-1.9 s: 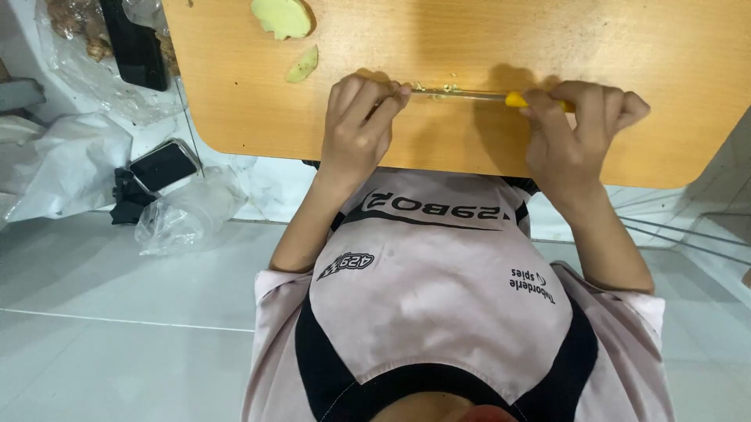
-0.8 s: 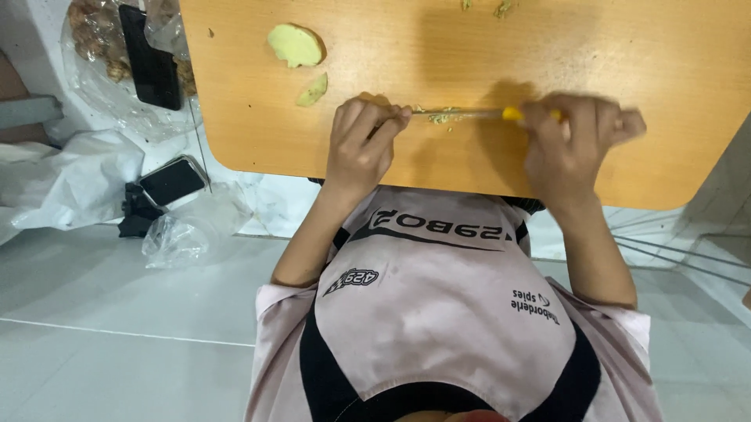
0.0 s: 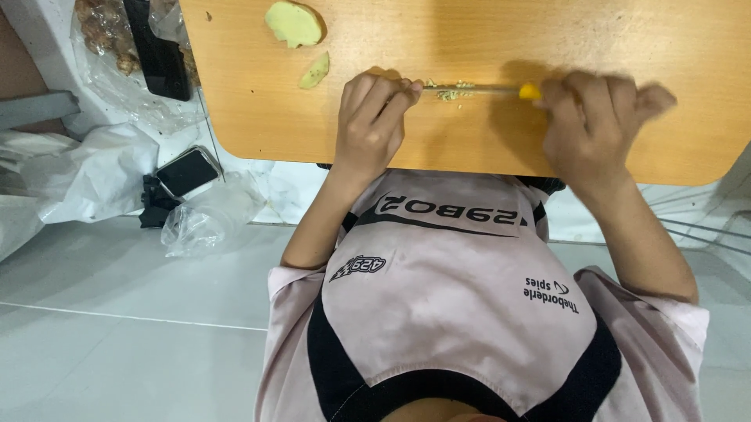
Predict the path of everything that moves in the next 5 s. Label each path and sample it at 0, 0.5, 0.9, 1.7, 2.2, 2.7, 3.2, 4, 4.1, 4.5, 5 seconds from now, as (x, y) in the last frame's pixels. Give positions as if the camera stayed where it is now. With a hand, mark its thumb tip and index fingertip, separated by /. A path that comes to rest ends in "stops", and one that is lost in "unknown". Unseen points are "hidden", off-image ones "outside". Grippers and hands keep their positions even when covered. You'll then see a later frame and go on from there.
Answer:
yellow-handled knife: (516, 90) (518, 87) (524, 92) (507, 112) (508, 113) (504, 117) (519, 84) (525, 79) (526, 76) (537, 78) (518, 95)
left hand: (418, 89)/(418, 88) (420, 87)/(422, 90) (427, 94)/(430, 87) (469, 129)/(455, 79) (457, 122)/(452, 83) (463, 133)/(466, 107) (416, 84)/(422, 83) (421, 113)/(433, 103) (423, 113)/(432, 104) (429, 121)/(394, 72) (424, 106)/(419, 110)
right hand: (546, 75)/(544, 88) (547, 76)/(546, 81) (551, 80)/(553, 86) (538, 96)/(533, 106) (539, 94)/(538, 111) (538, 97)/(534, 117) (544, 70)/(544, 77) (546, 68)/(550, 74) (546, 69)/(549, 70) (546, 74)/(559, 70) (533, 88)/(538, 85)

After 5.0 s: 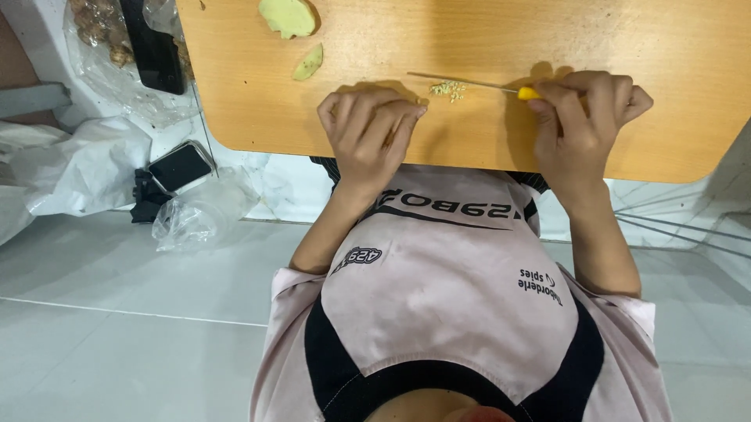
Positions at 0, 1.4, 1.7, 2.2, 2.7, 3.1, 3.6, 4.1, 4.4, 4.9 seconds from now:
yellow-handled knife: (514, 91) (508, 87) (505, 82) (504, 88) (498, 81) (508, 69) (505, 66) (515, 80) (506, 67) (505, 77)
left hand: (421, 101)/(417, 105) (444, 108)/(444, 101) (426, 105)/(442, 91) (406, 83)/(413, 80) (398, 79)/(407, 74) (406, 69)/(410, 57) (397, 59)/(409, 52) (400, 80)/(412, 70) (399, 65)/(410, 57) (401, 68)/(411, 58)
right hand: (529, 84)/(534, 81) (519, 82)/(529, 82) (522, 78)/(527, 77) (523, 78)/(525, 84) (518, 67)/(527, 70) (529, 58)/(534, 68) (518, 60)/(527, 55) (526, 72)/(544, 72) (530, 60)/(533, 59) (532, 66)/(532, 65)

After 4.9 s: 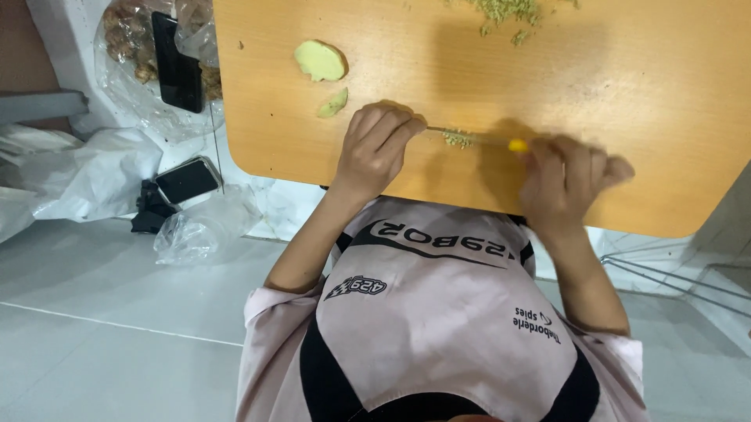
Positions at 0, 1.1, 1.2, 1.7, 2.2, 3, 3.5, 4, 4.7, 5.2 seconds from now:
yellow-handled knife: (506, 143) (498, 173) (497, 170) (494, 171) (499, 153) (499, 164) (503, 152) (501, 159) (504, 142) (504, 148)
left hand: (412, 127)/(422, 120) (419, 149)/(422, 154) (418, 148)/(422, 154) (417, 145)/(420, 144) (417, 143)/(419, 142) (411, 141)/(419, 141) (414, 139)/(420, 140) stops
right hand: (530, 134)/(530, 135) (518, 163)/(519, 171) (518, 160)/(517, 169) (510, 165)/(513, 169) (518, 144)/(522, 148) (519, 153)/(521, 163) (521, 142)/(525, 150) (517, 148)/(521, 151) (518, 133)/(525, 137) (521, 138)/(529, 144)

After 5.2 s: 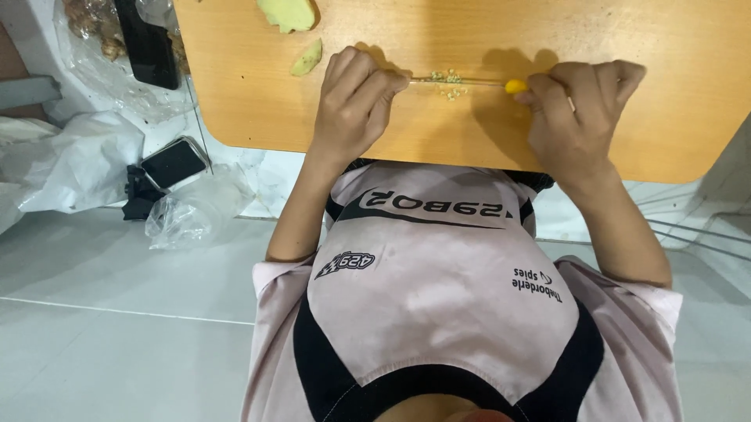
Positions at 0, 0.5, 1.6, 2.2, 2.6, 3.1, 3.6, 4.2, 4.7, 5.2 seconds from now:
yellow-handled knife: (502, 84) (499, 81) (493, 75) (495, 84) (499, 73) (494, 97) (498, 86) (489, 113) (496, 93) (502, 84)
right hand: (523, 73)/(531, 78) (514, 69)/(525, 78) (513, 63)/(513, 65) (515, 71)/(522, 81) (516, 58)/(524, 69) (507, 88)/(517, 92) (511, 78)/(519, 79) (502, 104)/(513, 104) (507, 92)/(522, 99) (512, 76)/(524, 72)

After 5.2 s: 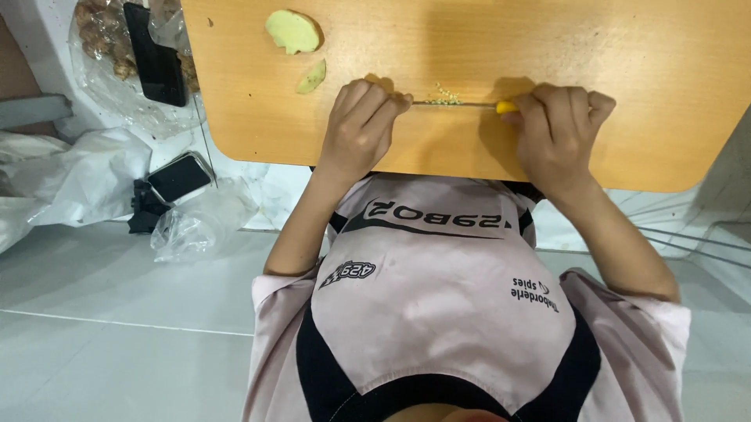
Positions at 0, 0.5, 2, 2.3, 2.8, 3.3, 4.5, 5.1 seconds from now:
yellow-handled knife: (494, 105) (493, 105) (487, 131) (503, 148) (555, 161) (515, 144) (581, 178) (544, 189)
small pile of minced ginger: (444, 97) (444, 97) (439, 114) (444, 119) (441, 107) (435, 109) stops
left hand: (403, 100)/(407, 101) (400, 103)/(404, 105) (477, 150)/(405, 99) (480, 115)/(380, 70) (442, 101)/(434, 111) (454, 127)/(427, 153) (454, 116)/(429, 121) (318, 106)/(306, 91)
right hand: (504, 98)/(515, 94) (508, 93)/(518, 96) (509, 130)/(517, 134) (518, 148)/(528, 154) (575, 168)/(581, 169) (524, 159)/(539, 149) (579, 195)/(617, 188) (558, 205)/(570, 188)

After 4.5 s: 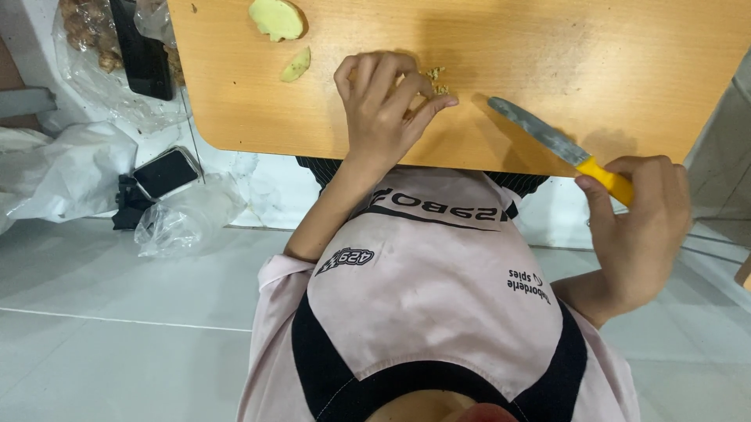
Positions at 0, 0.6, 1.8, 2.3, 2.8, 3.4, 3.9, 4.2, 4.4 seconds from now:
yellow-handled knife: (578, 159) (542, 171) (534, 142) (528, 152) (527, 146) (510, 132) (553, 142) (519, 130) (503, 129)
small pile of minced ginger: (438, 82) (438, 82) (438, 82) (438, 82) (441, 80) (437, 72) (442, 78) (453, 64) (453, 64)
thin ginger slice: (297, 64) (315, 62) (408, 113) (408, 113) (408, 113) (415, 110) (411, 109) stops
left hand: (458, 91)/(432, 95) (319, 77)/(308, 60) (382, 115)/(380, 117) (422, 56)/(417, 63) (440, 77)/(447, 67) (416, 110)/(414, 105) (421, 84)/(436, 69) (410, 125)/(415, 119) (417, 131)/(427, 128)
right hand: (576, 176)/(614, 168) (555, 186)/(568, 169) (542, 148)/(556, 143) (537, 161)/(545, 153) (535, 154)/(546, 146) (521, 141)/(528, 128) (566, 152)/(573, 140) (526, 143)/(530, 123) (512, 130)/(516, 118)

